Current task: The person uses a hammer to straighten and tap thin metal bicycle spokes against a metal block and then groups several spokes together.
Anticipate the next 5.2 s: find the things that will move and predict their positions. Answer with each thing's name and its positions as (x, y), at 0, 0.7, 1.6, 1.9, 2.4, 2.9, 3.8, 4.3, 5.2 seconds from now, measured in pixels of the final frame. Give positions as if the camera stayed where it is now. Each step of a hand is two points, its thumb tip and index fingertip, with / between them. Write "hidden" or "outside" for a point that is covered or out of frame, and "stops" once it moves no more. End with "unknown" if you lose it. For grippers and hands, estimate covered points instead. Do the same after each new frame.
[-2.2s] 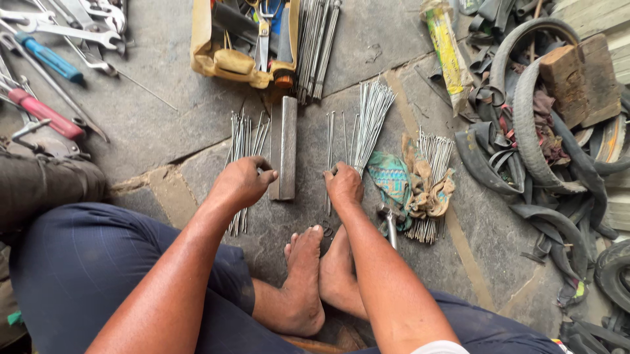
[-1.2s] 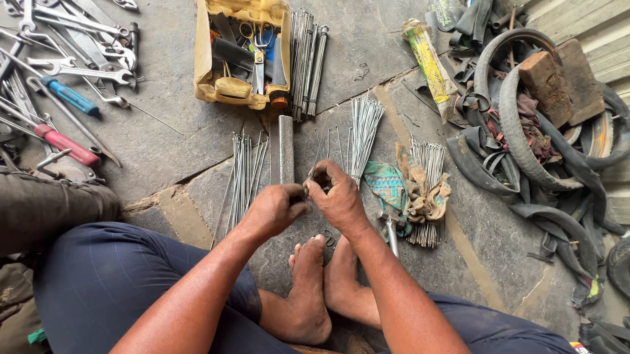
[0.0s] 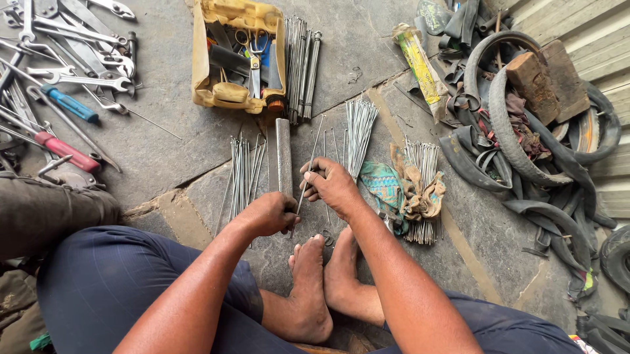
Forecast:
steel hammer: (389, 226) (389, 226) (389, 226) (392, 254) (387, 228) (306, 175) (308, 163) (311, 192) (403, 248)
thin metal bicycle spoke: (308, 175) (241, 185) hidden hidden hidden hidden hidden hidden hidden
thin metal bicycle spoke: (325, 154) (321, 172) (288, 180) (284, 179) (283, 178) (282, 175) (284, 177) (286, 179) (242, 187)
left hand: (301, 218)/(294, 221) (235, 206)/(234, 203) (296, 214)/(294, 223) (289, 217)/(288, 225) (289, 217)/(290, 223) (290, 219)/(290, 228) (289, 221)/(289, 229) (290, 221)/(290, 229) (232, 223)/(231, 232)
right hand: (306, 173)/(303, 172) (323, 195)/(330, 195) (296, 193)/(297, 197) (378, 212)/(391, 207) (370, 209)/(372, 209) (303, 182)/(307, 156) (303, 169)/(309, 147) (309, 196)/(314, 173) (390, 227)/(390, 230)

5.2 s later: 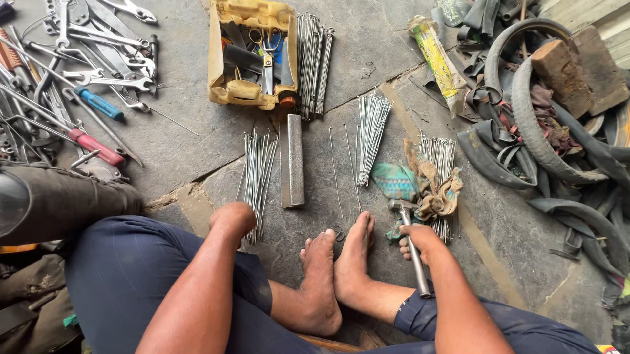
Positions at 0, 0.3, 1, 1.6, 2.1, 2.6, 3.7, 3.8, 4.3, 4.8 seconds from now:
steel hammer: (412, 246) (408, 242) (396, 227) (396, 227) (396, 227) (396, 227) (396, 227) (396, 227) (396, 227) (408, 239)
thin metal bicycle spoke: (335, 174) (335, 174) (320, 170) (278, 169) (264, 168) (264, 168) (270, 170) (271, 170) (282, 177) (286, 183)
left hand: (240, 222)/(240, 232) (235, 221)/(236, 225) (263, 184)/(258, 191) (299, 169)/(305, 164) (300, 167)/(301, 166) (302, 170)/(300, 169) (299, 171)/(302, 171) (300, 172)/(303, 172) (293, 211)/(299, 215) (292, 217)/(293, 228)
right hand: (401, 226)/(400, 228) (404, 212)/(407, 211) (326, 203)/(328, 204) (306, 213)/(301, 210) (306, 211)/(300, 211) (305, 210)/(299, 212) (309, 214)/(302, 218) (309, 217)/(302, 220) (312, 219)/(315, 221) (395, 219)/(397, 226)

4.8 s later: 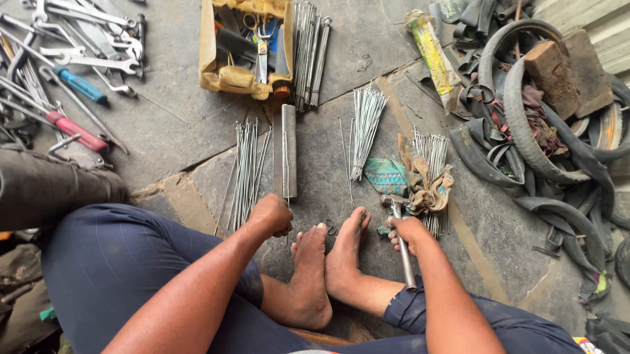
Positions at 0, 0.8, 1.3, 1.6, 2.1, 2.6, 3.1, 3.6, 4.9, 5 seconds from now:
steel hammer: (403, 241) (319, 186) (318, 186) (315, 189) (318, 189) (330, 184) (311, 180) (316, 175) (320, 189) (320, 189)
left hand: (289, 215)/(289, 226) (283, 218)/(281, 222) (283, 227)/(279, 223) (286, 230)/(278, 221) (292, 224)/(283, 225) (285, 220)/(280, 220) (285, 223)/(278, 225) (283, 230)/(277, 227) (286, 207)/(278, 212) (286, 209)/(277, 211)
right hand: (390, 220)/(391, 226) (316, 190)/(323, 166) (314, 191)/(320, 171) (312, 193)/(316, 173) (313, 195)/(319, 175) (320, 186)/(328, 171) (306, 183)/(311, 163) (312, 181)/(320, 163) (316, 193)/(322, 172) (315, 194)/(321, 173)

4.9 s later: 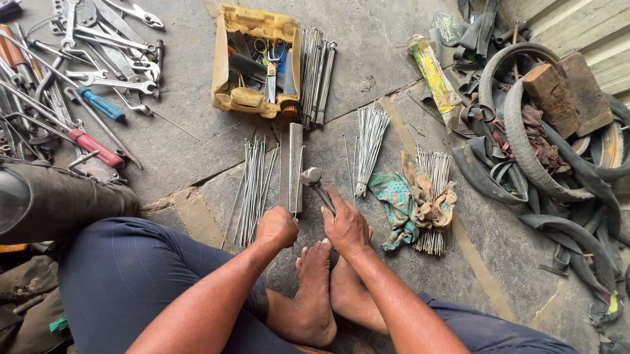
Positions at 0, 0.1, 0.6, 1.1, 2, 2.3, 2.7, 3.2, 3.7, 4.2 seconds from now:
steel hammer: (329, 205) (329, 205) (322, 203) (324, 197) (328, 213) (327, 212) (322, 214) (321, 217) (332, 205) (355, 232)
thin metal bicycle spoke: (298, 192) (298, 192) (299, 193) (299, 194) (294, 189) (294, 188) (295, 189) (296, 188) (299, 190) (312, 188)
left hand: (294, 221)/(286, 226) (294, 223)/(286, 225) (293, 228)/(286, 228) (295, 226)/(287, 230) (297, 216)/(299, 225) (297, 217)/(299, 226) (297, 217)/(298, 226) (298, 220)/(299, 228) (300, 220)/(301, 227) (320, 226)/(319, 228)
right hand: (324, 208)/(330, 187) (323, 209)/(329, 188) (319, 207)/(323, 187) (320, 199)/(325, 182) (321, 215)/(327, 196) (321, 214)/(326, 193) (319, 217)/(323, 195) (318, 218)/(321, 198) (325, 209)/(329, 197) (346, 218)/(351, 213)

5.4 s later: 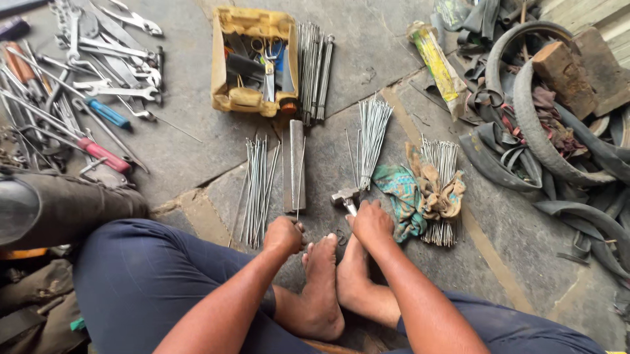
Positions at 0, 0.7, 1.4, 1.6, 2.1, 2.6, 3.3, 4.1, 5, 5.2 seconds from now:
steel hammer: (358, 221) (343, 212) (320, 183) (318, 186) (323, 172) (321, 171) (329, 179) (324, 181) (329, 206) (336, 204)
right hand: (348, 219)/(365, 209) (326, 194)/(329, 198) (312, 180)/(320, 178) (310, 183)/(320, 179) (314, 169)/(323, 166) (315, 169)/(321, 167) (321, 176)/(327, 178) (316, 179)/(323, 177) (320, 204)/(328, 199) (326, 198)/(336, 198)

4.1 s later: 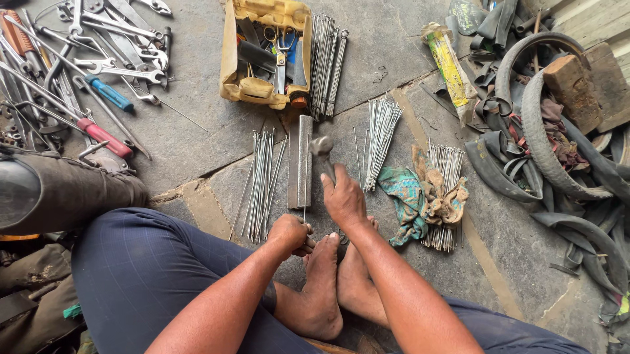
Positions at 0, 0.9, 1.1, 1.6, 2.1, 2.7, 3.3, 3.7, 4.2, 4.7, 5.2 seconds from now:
steel hammer: (333, 179) (337, 204) (344, 203) (329, 201) (330, 174) (355, 225) (335, 193) (334, 202) (328, 178) (351, 226) (366, 248)
thin metal bicycle spoke: (305, 179) (306, 180) (306, 179) (305, 179) (305, 178) (306, 178) (306, 177) (307, 179) (307, 180) (312, 181) (330, 195)
left hand: (308, 226)/(312, 233) (310, 223)/(312, 228) (311, 222)/(311, 226) (311, 222)/(313, 229) (310, 221)/(312, 228) (309, 217)/(314, 225) (309, 218)/(315, 225) (311, 220)/(315, 228) (310, 221)/(315, 230) (319, 216)/(323, 223) (315, 193)/(323, 203)
right hand: (326, 177)/(332, 174) (328, 202)/(336, 197) (334, 196)/(344, 197) (322, 199)/(329, 191) (323, 169)/(333, 167) (341, 207)/(343, 210) (330, 196)/(336, 178) (329, 204)/(335, 183) (326, 180)/(332, 160) (342, 202)/(348, 190) (335, 192)/(335, 182)

